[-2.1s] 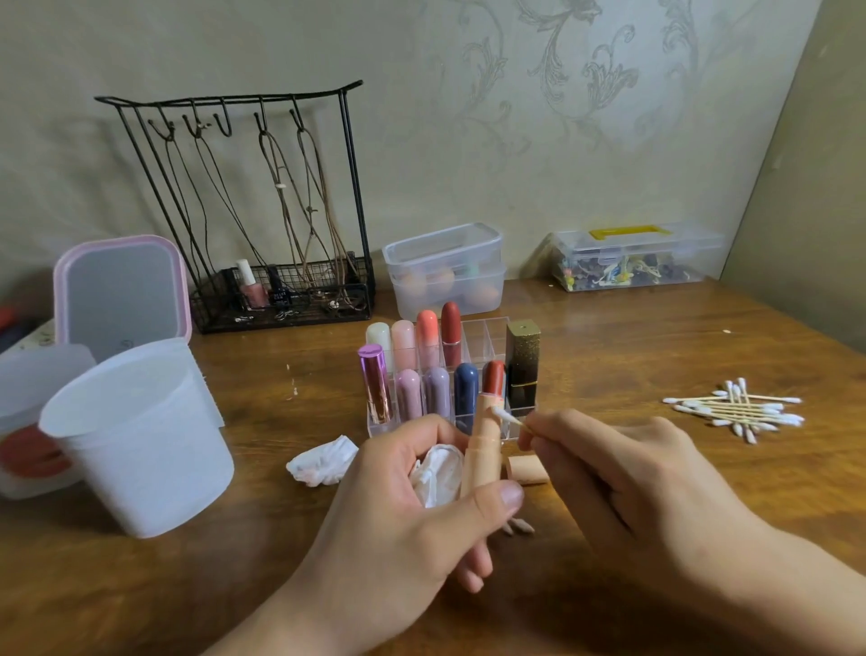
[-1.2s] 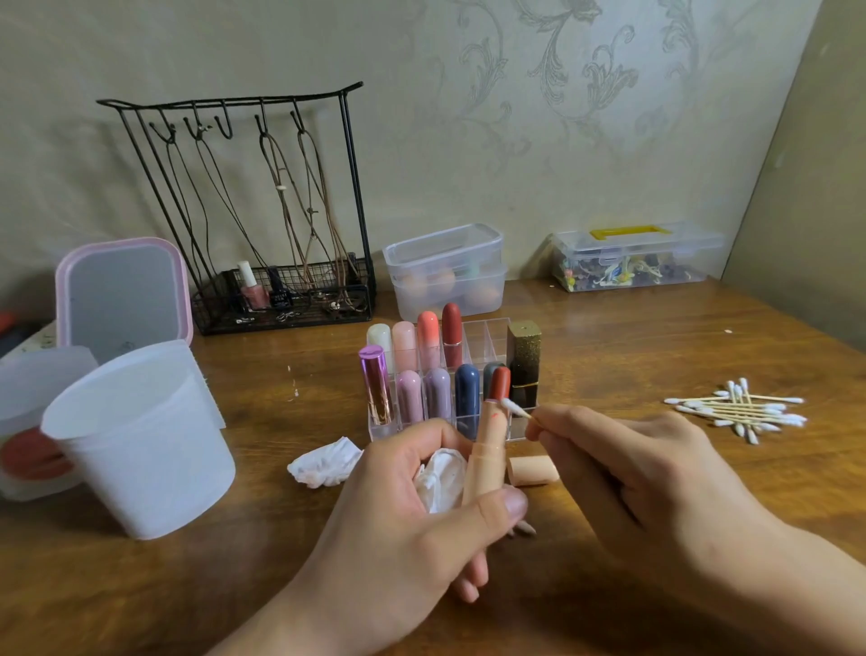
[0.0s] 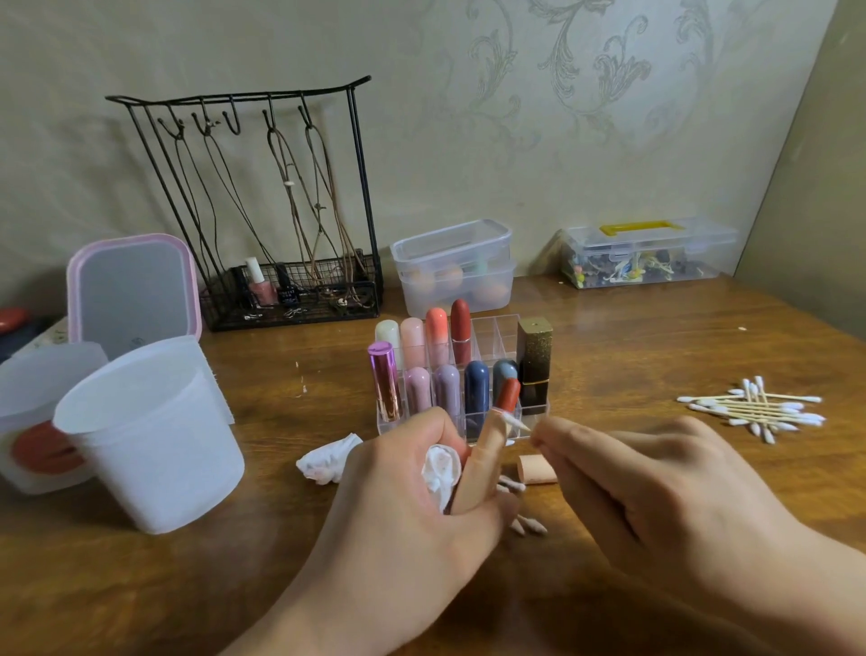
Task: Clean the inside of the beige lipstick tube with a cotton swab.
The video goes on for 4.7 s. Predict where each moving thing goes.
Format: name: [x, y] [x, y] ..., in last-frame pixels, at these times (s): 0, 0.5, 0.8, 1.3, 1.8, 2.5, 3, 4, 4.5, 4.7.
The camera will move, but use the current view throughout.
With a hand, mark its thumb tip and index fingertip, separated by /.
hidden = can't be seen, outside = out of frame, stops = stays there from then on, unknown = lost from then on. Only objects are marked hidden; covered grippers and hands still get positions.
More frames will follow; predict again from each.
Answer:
cotton swab: [522, 426] [516, 439] [524, 430] [518, 442] [520, 435] [526, 426] [515, 447] [529, 428] [530, 434] [524, 443]
left hand: [530, 497]/[475, 479] [529, 501]/[472, 483] [528, 493]/[467, 482] [528, 492]/[470, 481] [524, 494]/[466, 485] [522, 493]/[484, 467] [517, 479]/[514, 462] [512, 470]/[526, 456] [512, 455]/[519, 446] [495, 457]/[517, 431]
right hand: [550, 449]/[538, 439] [542, 466]/[531, 452] [544, 464]/[530, 447] [544, 465]/[534, 456] [544, 469]/[528, 455] [547, 456]/[529, 438] [547, 472]/[522, 449] [551, 458]/[538, 453] [556, 454]/[542, 447] [551, 462]/[548, 462]

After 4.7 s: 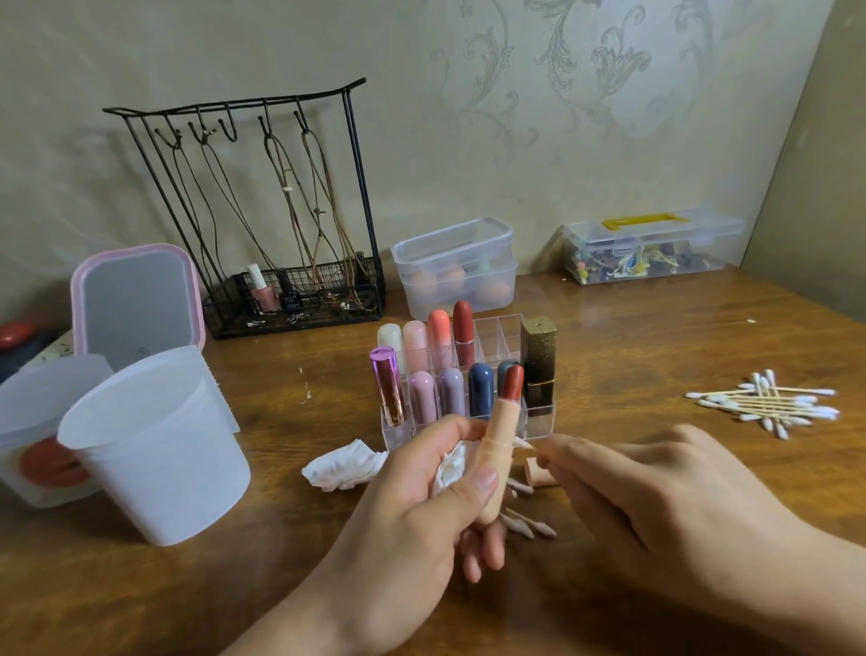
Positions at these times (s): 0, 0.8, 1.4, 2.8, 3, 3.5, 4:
beige lipstick tube with red lipstick: [498, 444] [512, 454] [503, 456] [503, 464] stops
cotton swab: [530, 446] [540, 425] [538, 427] [536, 433] [538, 431] [523, 465] [532, 441]
left hand: [500, 462]/[523, 435] [520, 484]/[538, 457] [508, 490]/[540, 447] [510, 492]/[545, 465] [513, 499]/[541, 459] [522, 501]/[542, 452] [512, 492]/[544, 454]
right hand: [558, 465]/[556, 465] [563, 456]/[544, 446] [559, 463]/[543, 448] [563, 460]/[541, 441] [567, 458]/[548, 444] [551, 484]/[527, 457] [555, 472]/[532, 457]

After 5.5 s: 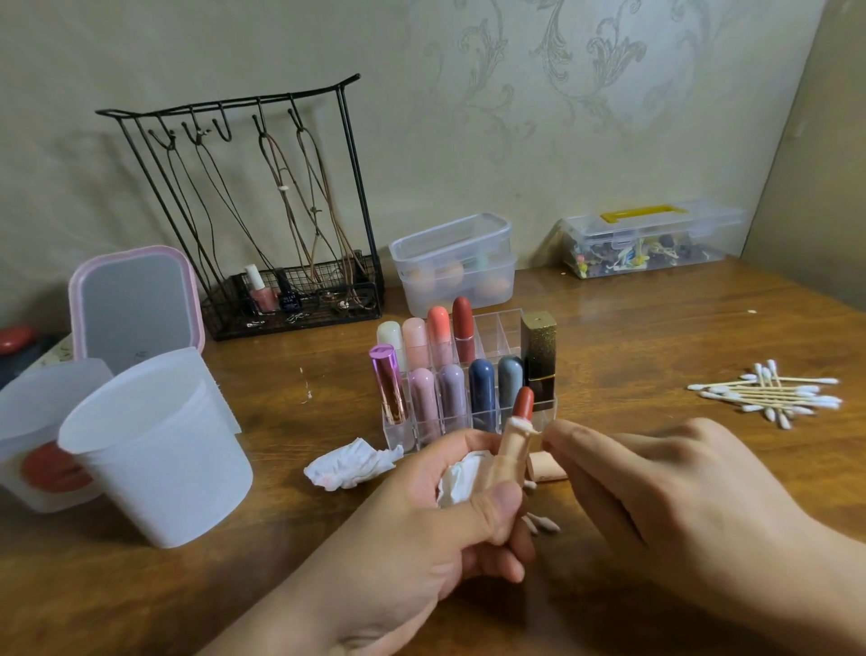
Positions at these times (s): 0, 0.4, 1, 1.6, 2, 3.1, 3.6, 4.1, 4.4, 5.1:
beige lipstick tube with red lipstick: [510, 460] [501, 476] [499, 474] [502, 474] [492, 461] [494, 450] [483, 431] [478, 444] [486, 454] [474, 430]
crumpled white tissue: [463, 479] [461, 477] [464, 475] [459, 477] [445, 464] [448, 467] [454, 470] [441, 504] [441, 515] [430, 497]
cotton swab: [536, 431] [518, 463] [531, 440] [533, 445] [546, 434] [537, 442] [521, 448] [530, 431] [526, 436] [564, 411]
left hand: [538, 506]/[545, 455] [515, 507]/[552, 464] [535, 494]/[549, 447] [499, 473]/[545, 460] [489, 456]/[529, 444] [529, 477]/[510, 434] [470, 490]/[488, 445] [473, 432]/[517, 431] [479, 450]/[526, 453] [484, 417]/[521, 440]
right hand: [564, 465]/[542, 441] [549, 486]/[530, 468] [556, 474]/[542, 457] [554, 476]/[533, 453] [570, 457]/[563, 456] [562, 472]/[547, 464] [547, 483]/[536, 471] [555, 464]/[544, 461] [546, 465]/[533, 457] [577, 427]/[565, 435]

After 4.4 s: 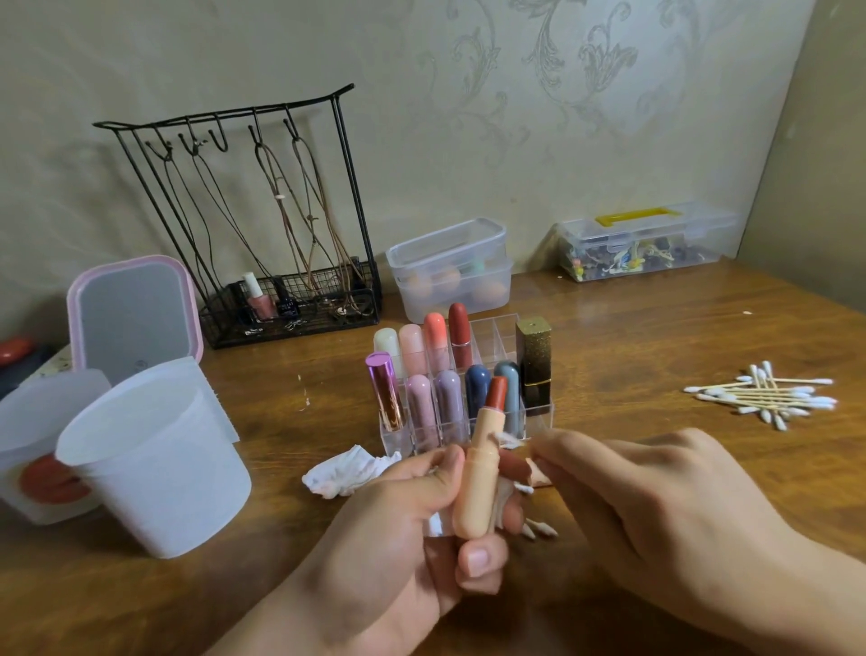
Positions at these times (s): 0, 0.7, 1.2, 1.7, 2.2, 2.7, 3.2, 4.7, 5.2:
beige lipstick tube with red lipstick: [482, 460] [469, 437] [458, 430] [465, 426] [399, 369] [314, 333] [298, 335] [360, 356] [353, 354]
beige lipstick cap: [539, 472] [539, 472] [539, 472] [539, 472] [539, 472] [539, 472] [539, 472] [439, 390] [418, 376]
crumpled white tissue: [437, 522] [426, 504] [419, 478] [426, 462] [386, 452] [290, 380] hidden [347, 417] [336, 412]
cotton swab: [521, 442] [558, 416] [537, 505] [542, 516] [548, 528] [548, 528] [548, 528] [548, 528] [541, 514]
left hand: [474, 457]/[521, 459] [479, 423]/[516, 446] [473, 435]/[491, 431] [486, 461]/[490, 427] [408, 387]/[452, 374] [333, 343]/[351, 335] [308, 336]/[329, 339] [421, 409]/[436, 362] [398, 374]/[434, 361]
right hand: [540, 471]/[529, 462] [572, 432]/[560, 440] [545, 523]/[568, 517] [534, 522]/[562, 512] [549, 470]/[546, 469] [486, 348]/[491, 351] [387, 389]/[392, 399] [451, 442]/[464, 362] [550, 521]/[553, 518]

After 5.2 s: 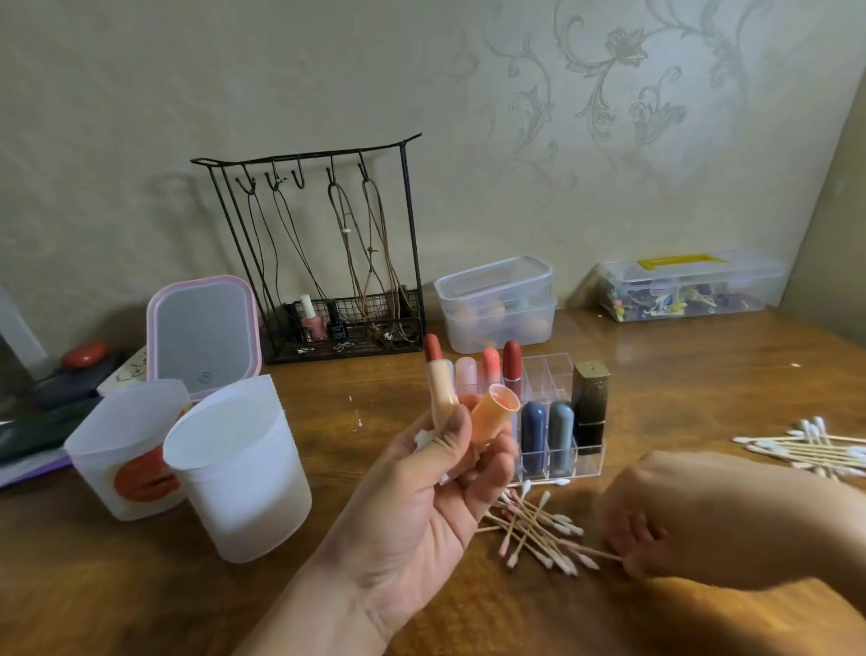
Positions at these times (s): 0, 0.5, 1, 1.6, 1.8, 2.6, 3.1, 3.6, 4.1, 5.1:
beige lipstick tube with red lipstick: [441, 390] [459, 406] [458, 409] [453, 409] [452, 406] [447, 400] [451, 404] [422, 391] [430, 391] [406, 375]
beige lipstick cap: [492, 413] [502, 445] [499, 454] [494, 459] [492, 453] [488, 454] [491, 455] [461, 443] [469, 442] [447, 421]
crumpled white tissue: [425, 441] [428, 449] [429, 455] [424, 454] [422, 451] [416, 446] [419, 449] [395, 434] [402, 437] [378, 422]
cotton swab: [598, 553] [557, 426] [545, 445] [521, 465] [527, 455] hidden hidden [507, 469] [513, 446] [522, 469]
left hand: [483, 412]/[513, 401] [498, 430]/[513, 419] [497, 442]/[504, 422] [494, 440]/[496, 418] [493, 437]/[494, 417] [485, 433]/[479, 411] [487, 436]/[484, 414] [456, 416]/[458, 399] [468, 416]/[473, 407] [438, 400]/[441, 389]
right hand: [607, 561]/[609, 558] [586, 425]/[580, 436] [573, 441]/[598, 472] [534, 472]/[573, 514] [536, 462]/[574, 502] [512, 470]/[518, 494] [521, 462]/[523, 488] [532, 468]/[559, 503] [538, 454]/[553, 491] [542, 466]/[545, 480]

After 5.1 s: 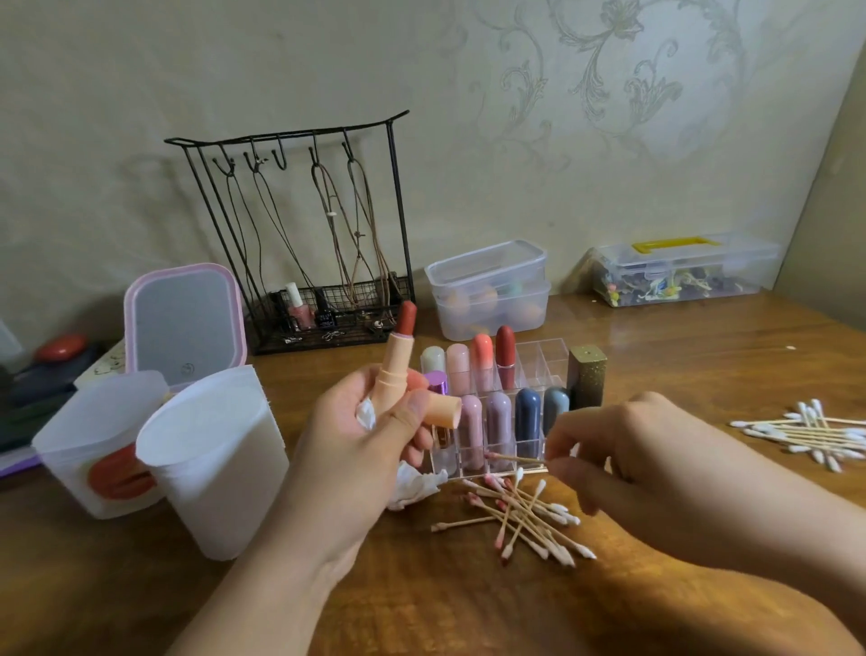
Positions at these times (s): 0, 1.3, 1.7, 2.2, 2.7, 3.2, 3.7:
beige lipstick tube with red lipstick: [394, 363] [679, 404] [646, 391] [501, 412] [491, 415] [508, 424] [517, 433]
beige lipstick cap: [438, 410] [743, 459] [713, 445] [562, 456] [546, 463] [555, 474] [558, 485]
crumpled white tissue: [365, 413] [647, 452] [618, 447] [476, 468] [464, 470] [477, 477] [484, 481]
cotton swab: hidden hidden hidden [617, 464] [591, 473] stops
left hand: [428, 388]/[431, 377] [741, 457]/[720, 436] [756, 469]/[661, 417] [553, 463]/[546, 430] [532, 440]/[533, 424] [543, 437]/[556, 468] [555, 450]/[546, 480]
right hand: [538, 455]/[541, 469] [729, 412]/[726, 411] [745, 344]/[728, 348] [618, 446]/[591, 441] [618, 482]/[601, 485] [620, 476]/[612, 490] [614, 521]/[620, 511]

